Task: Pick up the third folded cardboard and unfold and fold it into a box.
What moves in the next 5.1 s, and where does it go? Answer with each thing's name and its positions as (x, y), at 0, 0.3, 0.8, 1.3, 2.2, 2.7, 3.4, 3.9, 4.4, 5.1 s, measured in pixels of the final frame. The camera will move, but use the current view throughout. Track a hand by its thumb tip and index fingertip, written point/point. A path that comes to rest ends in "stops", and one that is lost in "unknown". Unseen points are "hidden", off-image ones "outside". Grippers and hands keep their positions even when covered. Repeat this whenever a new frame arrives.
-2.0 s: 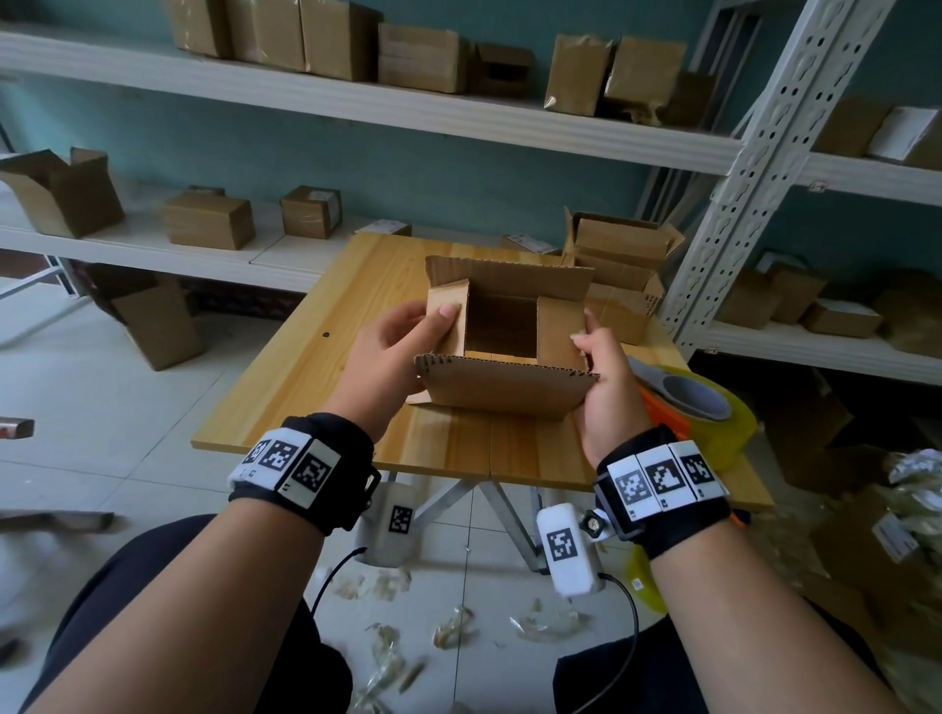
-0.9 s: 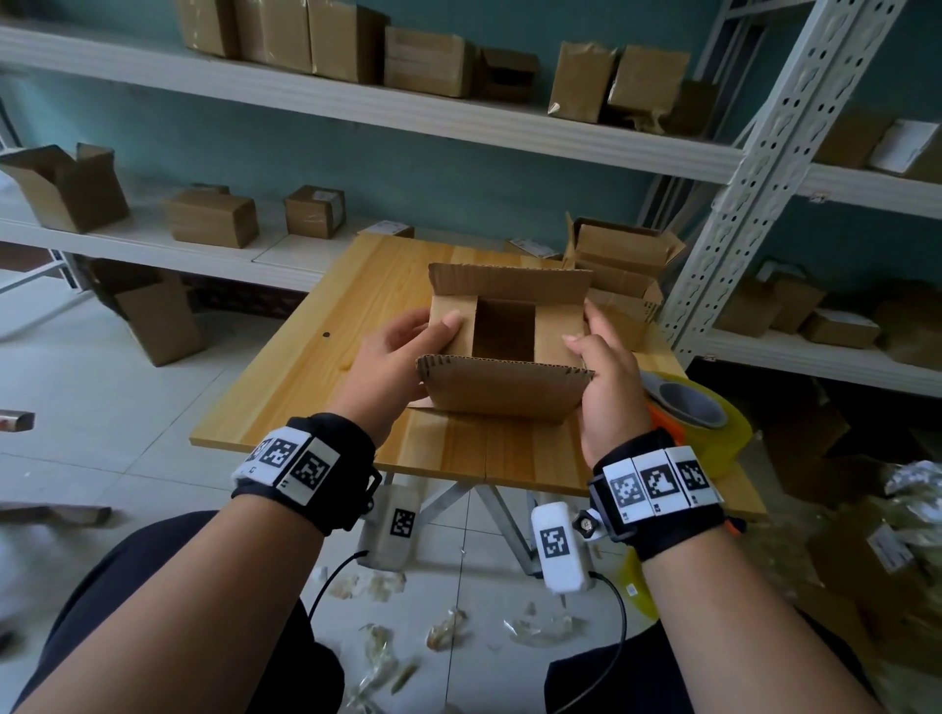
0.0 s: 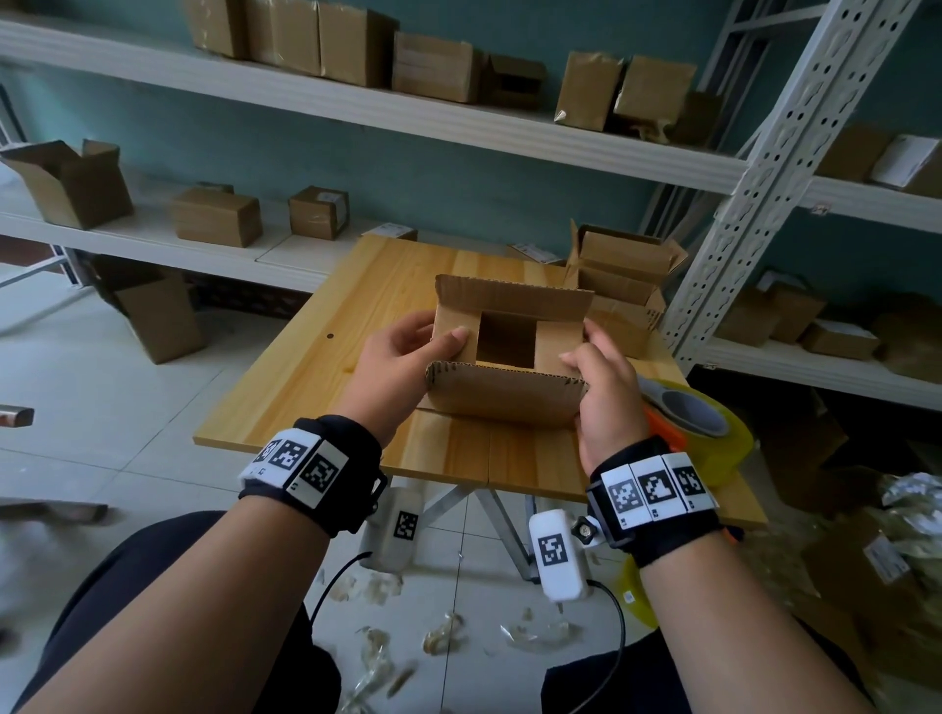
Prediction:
small brown cardboard box: (508, 355) (510, 353) (510, 357) (512, 365) (506, 366) (508, 367) (508, 367) (504, 368) (499, 372) (491, 375)
left hand: (461, 322)/(456, 309) (461, 321)/(449, 298) (453, 305)/(447, 291) (465, 324)/(449, 298) (458, 325)/(450, 308) (429, 293)/(465, 318) (487, 332)/(459, 303) (489, 326)/(450, 301) (480, 322)/(457, 298) (464, 321)/(454, 317)
right hand: (563, 349)/(569, 305) (577, 347)/(583, 308) (566, 343)/(571, 311) (565, 352)/(578, 322) (566, 356)/(576, 325) (572, 353)/(579, 323) (576, 356)/(585, 327) (579, 348)/(579, 331) (576, 349)/(577, 324) (540, 333)/(562, 329)

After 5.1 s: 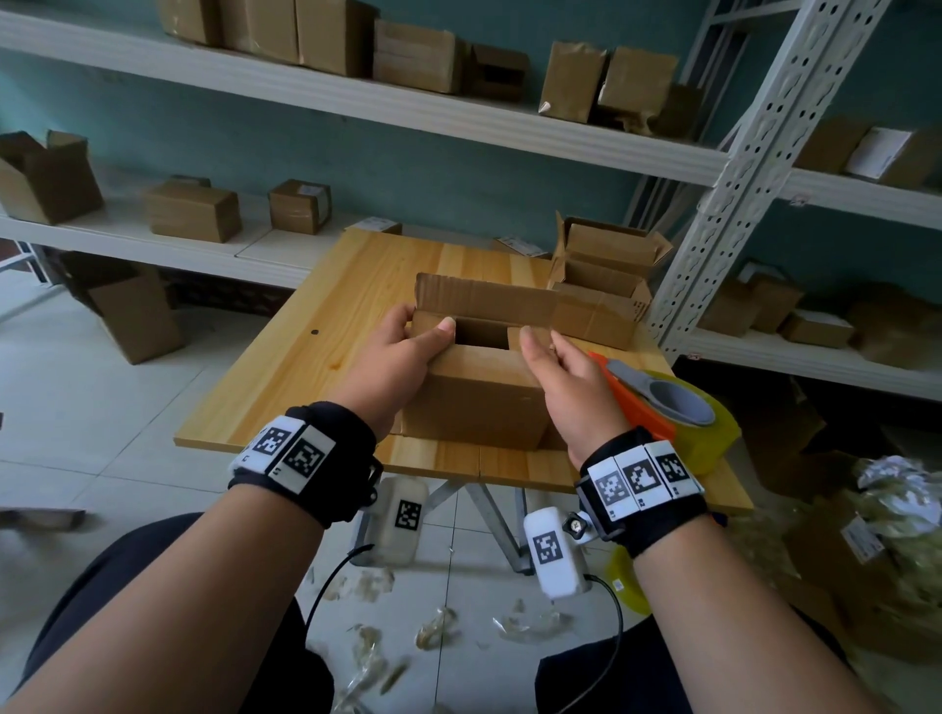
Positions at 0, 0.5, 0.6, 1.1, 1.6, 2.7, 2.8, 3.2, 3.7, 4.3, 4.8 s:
small brown cardboard box: (480, 368) (481, 376) (482, 376) (482, 374) (484, 379) (484, 384) (484, 383) (484, 384) (486, 380) (476, 352) (470, 332)
left hand: (452, 315)/(441, 310) (437, 314)/(435, 309) (442, 321)/(440, 313) (448, 323)/(437, 301) (458, 318)/(439, 298) (463, 317)/(473, 325) (458, 310)/(472, 324) (454, 316)/(470, 318) (433, 306)/(435, 289) (464, 306)/(446, 289) (465, 296)/(450, 307)
right hand: (529, 325)/(550, 321) (529, 333)/(556, 327) (529, 332)/(556, 327) (525, 332)/(567, 303) (518, 327)/(543, 309) (521, 326)/(528, 339) (523, 326)/(528, 340) (525, 333)/(528, 338) (536, 329)/(539, 318) (528, 312)/(531, 311) (500, 270)/(511, 299)

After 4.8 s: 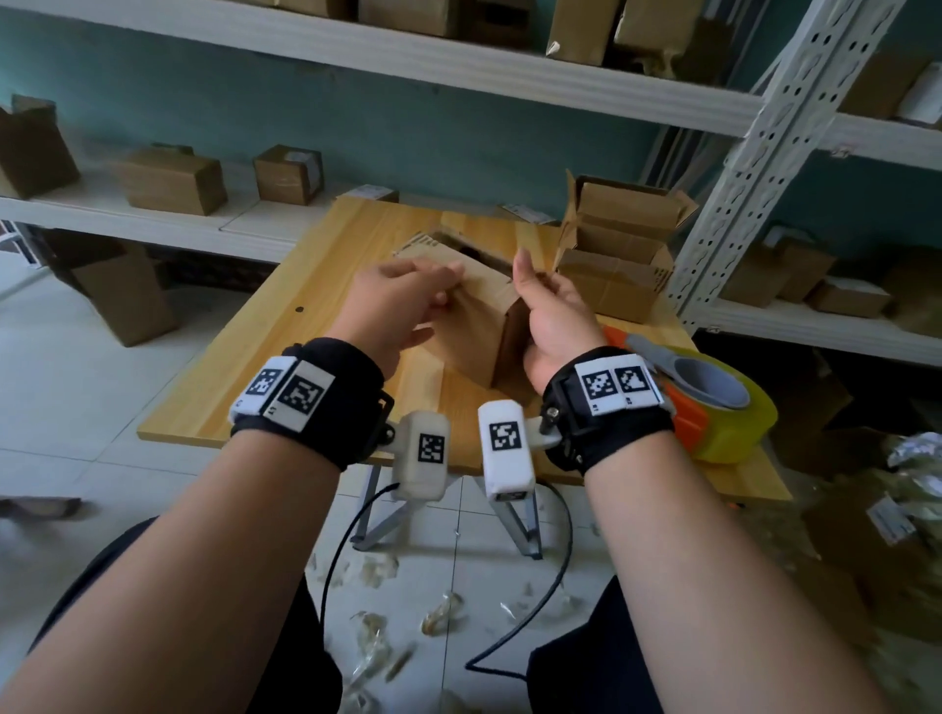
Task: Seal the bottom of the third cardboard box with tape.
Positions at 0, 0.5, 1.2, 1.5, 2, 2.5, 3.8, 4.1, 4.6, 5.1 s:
small brown cardboard box: (471, 306) (481, 270) (488, 263) stops
orange tape dispenser with tape roll: (698, 396) (698, 396) (698, 396) (711, 420) (675, 408) (646, 417) (555, 405) (554, 403) (551, 406) (539, 401)
left hand: (464, 264)/(447, 278) (514, 309)/(510, 317) (612, 355)/(587, 337) (626, 351)/(607, 349) (596, 334)/(578, 350) (538, 351)/(542, 350) (468, 329)/(488, 348) (447, 286)/(486, 345) (467, 339)/(486, 342) (458, 332)/(470, 335)
right hand: (504, 232)/(517, 269) (519, 250)/(561, 283) (638, 323)/(638, 332) (653, 332)/(667, 322) (614, 373)/(638, 345) (609, 366)/(616, 336) (522, 360)/(536, 328) (522, 359)/(534, 326) (517, 360)/(530, 326) (513, 360)/(533, 332)

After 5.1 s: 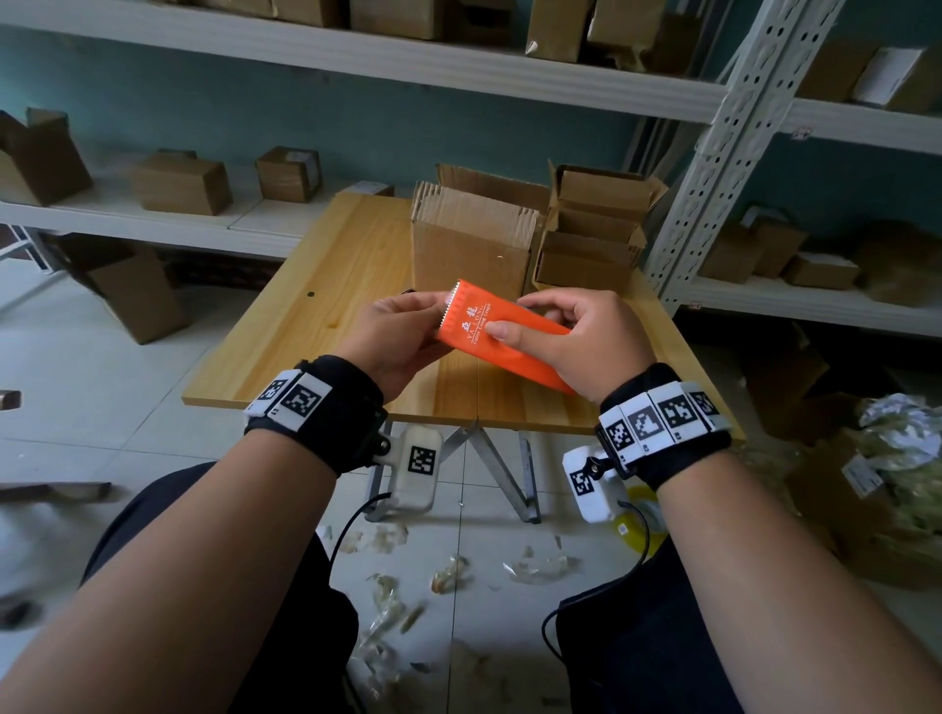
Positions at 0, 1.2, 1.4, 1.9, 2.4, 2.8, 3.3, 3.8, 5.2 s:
orange tape dispenser with tape roll: (511, 336) (592, 369) (607, 365) (600, 340) (583, 331) (601, 335) (617, 334) stops
strip of clear tape: hidden hidden hidden (500, 308) (523, 319) (455, 348) (455, 349) (454, 299) (470, 232)
left hand: (452, 303)/(461, 305) (305, 259)/(316, 264) (337, 267)/(346, 273) (436, 305)/(439, 305) (502, 323)/(494, 325) (438, 293)/(435, 295) (442, 283)/(438, 294) (387, 259)/(386, 262) (356, 213)/(359, 199)
right hand: (497, 321)/(515, 300) (572, 364)/(597, 339) (587, 357)/(617, 340) (582, 326)/(617, 330) (571, 321)/(603, 318) (563, 319)/(610, 304) (494, 337)/(463, 351) (531, 328)/(522, 356) (587, 259)/(603, 264)

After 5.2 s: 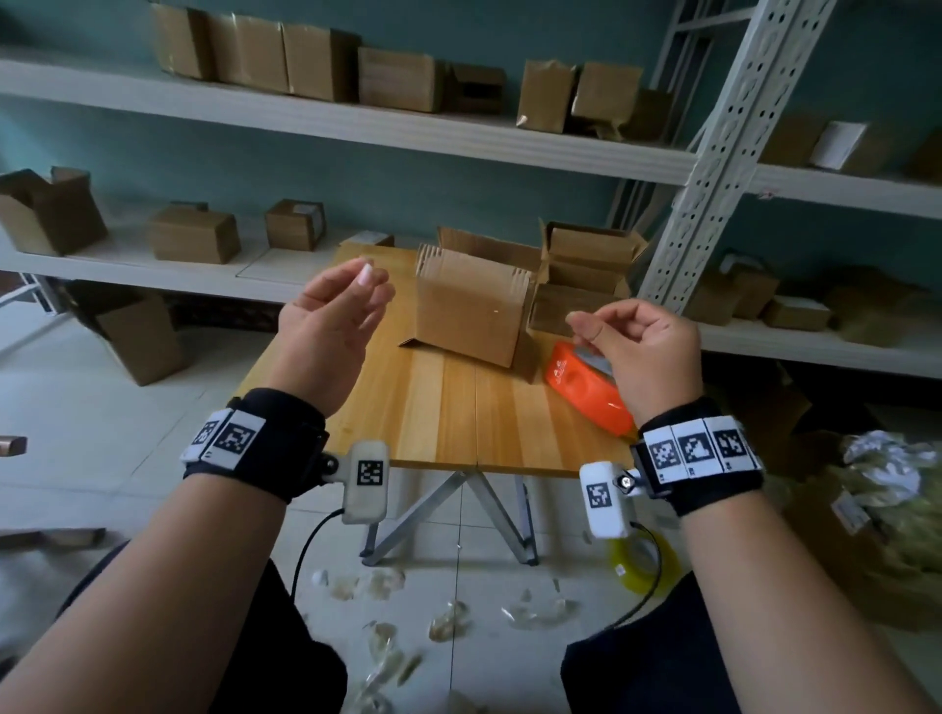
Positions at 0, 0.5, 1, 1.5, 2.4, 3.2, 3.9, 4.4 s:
small brown cardboard box: (474, 300) (485, 292) (487, 323) (489, 326) (480, 344) (484, 344) (478, 347) (478, 353)
strip of clear tape: (471, 294) (472, 215) (466, 224) (464, 215) (454, 218) (463, 257) (466, 269) (469, 289)
left hand: (370, 279)/(373, 267) (403, 215)/(401, 208) (382, 226)/(389, 233) (389, 207)/(390, 220) (397, 186)/(400, 190) (410, 246)/(404, 252) (391, 251)/(390, 251) (390, 285)/(388, 285)
right hand: (576, 318)/(590, 322) (555, 212)/(565, 220) (534, 209)/(546, 218) (528, 196)/(538, 204) (506, 258)/(509, 265) (510, 262)/(536, 259) (541, 279)/(547, 270) (546, 281)/(554, 267)

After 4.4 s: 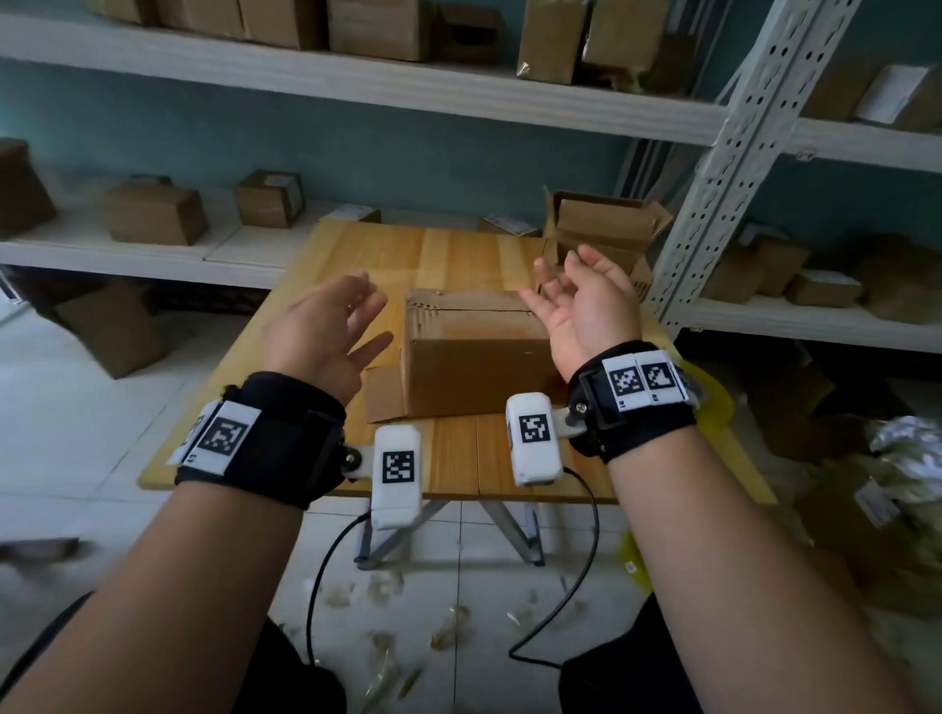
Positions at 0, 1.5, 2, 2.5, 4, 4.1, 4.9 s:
small brown cardboard box: (477, 352) (476, 350) (476, 349) (476, 350) (452, 350) stops
strip of clear tape: (464, 280) (464, 296) (465, 293) (467, 291) (459, 297) (457, 298) (463, 289)
left hand: (366, 279)/(365, 278) (378, 284)/(370, 300) (371, 289)/(348, 288) (364, 278)/(314, 282) (377, 307)/(368, 317) (377, 308)/(374, 318) (363, 251)/(416, 272)
right hand: (558, 268)/(566, 250) (562, 268)/(567, 256) (562, 266)/(568, 254) (562, 266)/(567, 255) (539, 276)/(543, 265) (541, 275)/(543, 265) (535, 275)/(533, 267)

